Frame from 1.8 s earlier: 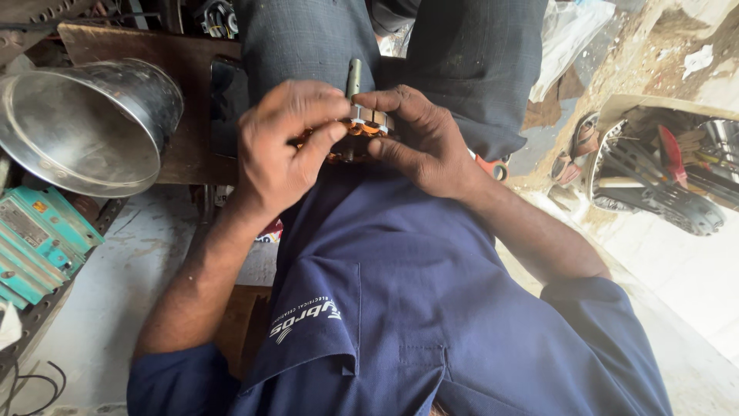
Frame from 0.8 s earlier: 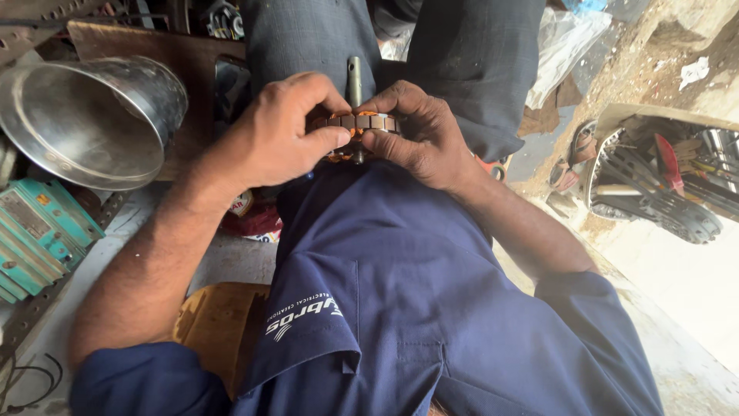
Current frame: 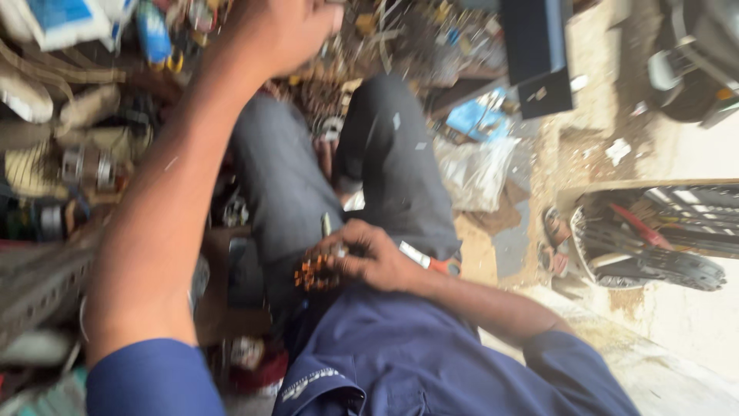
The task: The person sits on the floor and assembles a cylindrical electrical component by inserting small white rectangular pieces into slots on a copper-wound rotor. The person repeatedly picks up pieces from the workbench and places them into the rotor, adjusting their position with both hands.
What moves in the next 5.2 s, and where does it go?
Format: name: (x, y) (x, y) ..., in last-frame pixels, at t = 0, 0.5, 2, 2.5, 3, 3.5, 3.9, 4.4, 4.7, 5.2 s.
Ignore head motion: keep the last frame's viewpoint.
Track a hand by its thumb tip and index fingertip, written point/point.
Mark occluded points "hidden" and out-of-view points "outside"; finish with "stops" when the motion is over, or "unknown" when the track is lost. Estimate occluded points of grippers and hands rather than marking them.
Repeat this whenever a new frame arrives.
copper-wound rotor with shaft: (322, 266) (330, 269) (337, 270) (337, 270) (337, 270) (337, 270) (337, 270) (337, 270) (337, 270) (318, 261)
orange-handled scissors: (425, 260) (425, 260) (374, 254) (376, 240) (417, 271) (427, 260) (434, 252) stops
small white insulation piece: hidden hidden (356, 216) (356, 225) (367, 226) (365, 227) (363, 222) (358, 215) (339, 196) (312, 222)
right hand: (333, 261)/(324, 248) (339, 261)/(330, 248) (375, 276)/(364, 233) (375, 262)/(366, 227) (391, 244)/(390, 228) (370, 234)/(368, 228) (369, 222)/(367, 219) (370, 220)/(364, 214) (369, 210)/(363, 186) (334, 257)/(325, 241)

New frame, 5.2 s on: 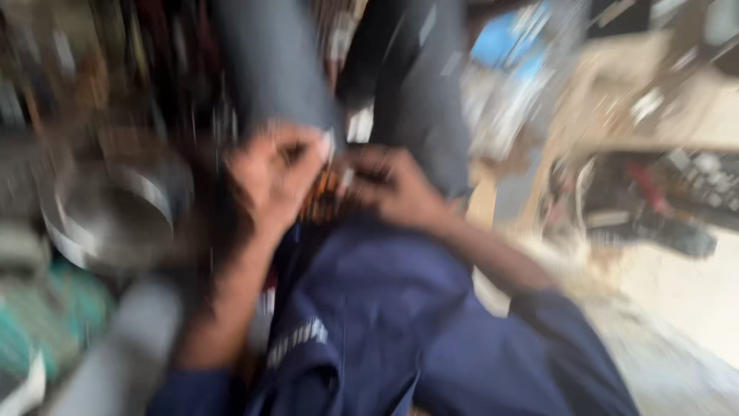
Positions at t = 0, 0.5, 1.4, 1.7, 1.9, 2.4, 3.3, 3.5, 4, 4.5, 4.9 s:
copper-wound rotor with shaft: (328, 191) (322, 174) (323, 169) (325, 167) (324, 167) (325, 167) (314, 170) (313, 169) (316, 168) (328, 167) (327, 167)
small white insulation piece: (328, 143) (313, 182) (324, 176) (326, 175) (325, 174) (326, 174) (320, 175) (319, 173) (319, 174) (330, 176) (329, 172)
left hand: (320, 145)/(314, 138) (315, 184)/(311, 183) (321, 180)/(322, 176) (323, 181)/(325, 177) (323, 181)/(325, 177) (320, 178)/(322, 175) (323, 179)/(319, 174) (323, 177)/(320, 172) (324, 177)/(320, 174) (321, 178)/(315, 172) (333, 175)/(331, 171)
right hand: (345, 188)/(336, 169) (337, 183)/(324, 162) (334, 178)/(328, 163) (336, 177)/(329, 160) (336, 177)/(330, 159) (338, 179)/(328, 156) (330, 179)/(324, 161) (330, 176)/(324, 159) (330, 177)/(321, 157) (340, 179)/(331, 156) (338, 178)/(332, 159)

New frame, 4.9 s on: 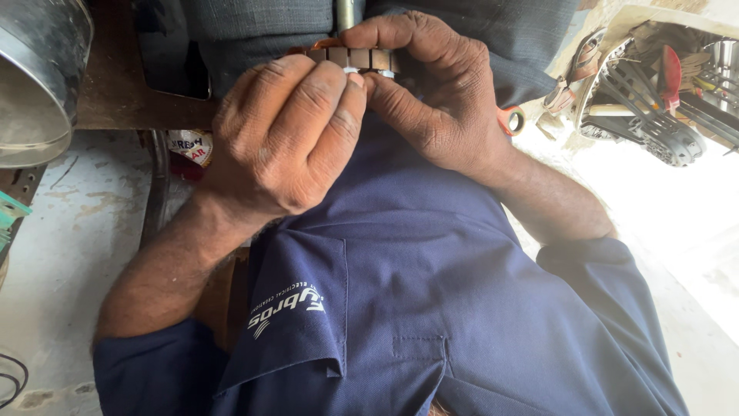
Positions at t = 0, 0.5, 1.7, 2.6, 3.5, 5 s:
copper-wound rotor with shaft: (349, 60) (352, 52) (347, 66) (344, 76) (339, 76) (345, 80)
small white insulation piece: (351, 72) (353, 66) (315, 103) (333, 97) (339, 89) (353, 92)
left hand: (357, 78)/(355, 70) (364, 79)/(355, 73) (297, 82)/(326, 80) (331, 98)/(331, 103) (339, 98)/(339, 93) (347, 95)/(335, 57)
right hand: (361, 83)/(357, 44) (365, 77)/(354, 33) (371, 101)/(368, 76) (379, 101)/(353, 94) (379, 107)/(349, 92) (351, 109)/(356, 53)

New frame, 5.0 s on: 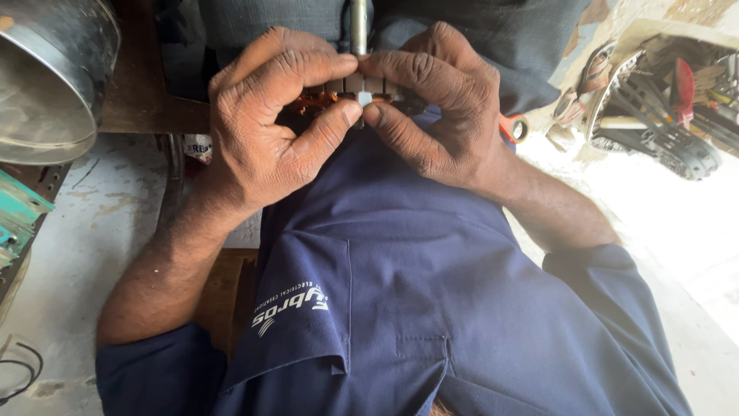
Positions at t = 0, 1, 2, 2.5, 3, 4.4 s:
copper-wound rotor with shaft: (358, 87) (347, 129) (351, 113) (363, 84) (378, 88) (361, 119)
small white insulation piece: (365, 98) (352, 141) (355, 125) hidden hidden hidden
left hand: (360, 101)/(349, 66) (343, 142)/(326, 111) (350, 134)/(333, 93) (355, 79)/(357, 38) (376, 102)/(375, 100) (348, 141)/(379, 94)
right hand: (363, 115)/(369, 62) (371, 159)/(365, 107) (364, 147)/(365, 111) (349, 93)/(353, 50) (356, 86)/(344, 54) (350, 86)/(351, 45)

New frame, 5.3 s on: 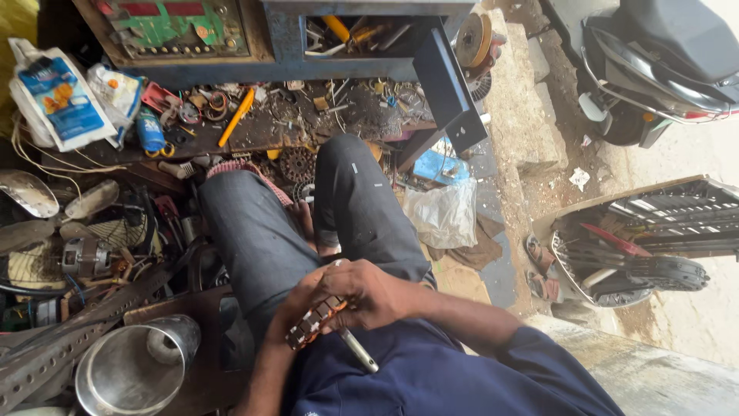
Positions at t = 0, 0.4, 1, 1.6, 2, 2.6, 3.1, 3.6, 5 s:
copper-wound rotor with shaft: (320, 319) (319, 290) (324, 287) (321, 288) (324, 286) (319, 295) stops
left hand: (332, 275)/(350, 274) (274, 263)/(272, 255) (321, 304)/(319, 296) (316, 299)/(317, 291) (316, 291)/(317, 285) (284, 273)/(284, 266) (313, 294)/(313, 287) (284, 270)/(285, 261) (283, 279)/(280, 269)
right hand: (328, 327)/(316, 294) (322, 295)/(321, 273) (320, 293)/(316, 271) (320, 293)/(314, 270) (330, 281)/(318, 269) stops

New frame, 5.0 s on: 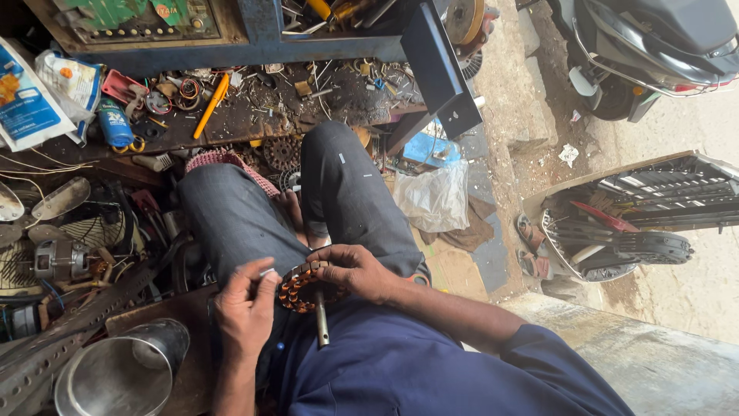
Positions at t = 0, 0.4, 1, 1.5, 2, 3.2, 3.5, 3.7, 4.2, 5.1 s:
copper-wound rotor with shaft: (312, 288) (316, 282) (316, 279) (318, 277) (311, 264) (306, 263) (301, 262) (300, 263) (302, 263) (292, 260)
small white insulation piece: (267, 273) (292, 268) (293, 277) (293, 285) hidden (301, 268) (286, 274) hidden hidden hidden
left hand: (273, 273)/(270, 263) (292, 278)/(292, 267) (298, 287)/(301, 270) (295, 283)/(304, 271) (296, 281)/(303, 273) (293, 270)/(297, 269) (279, 274)/(276, 272) (266, 269)/(271, 266) (300, 275)/(289, 267) (283, 272)/(284, 267)

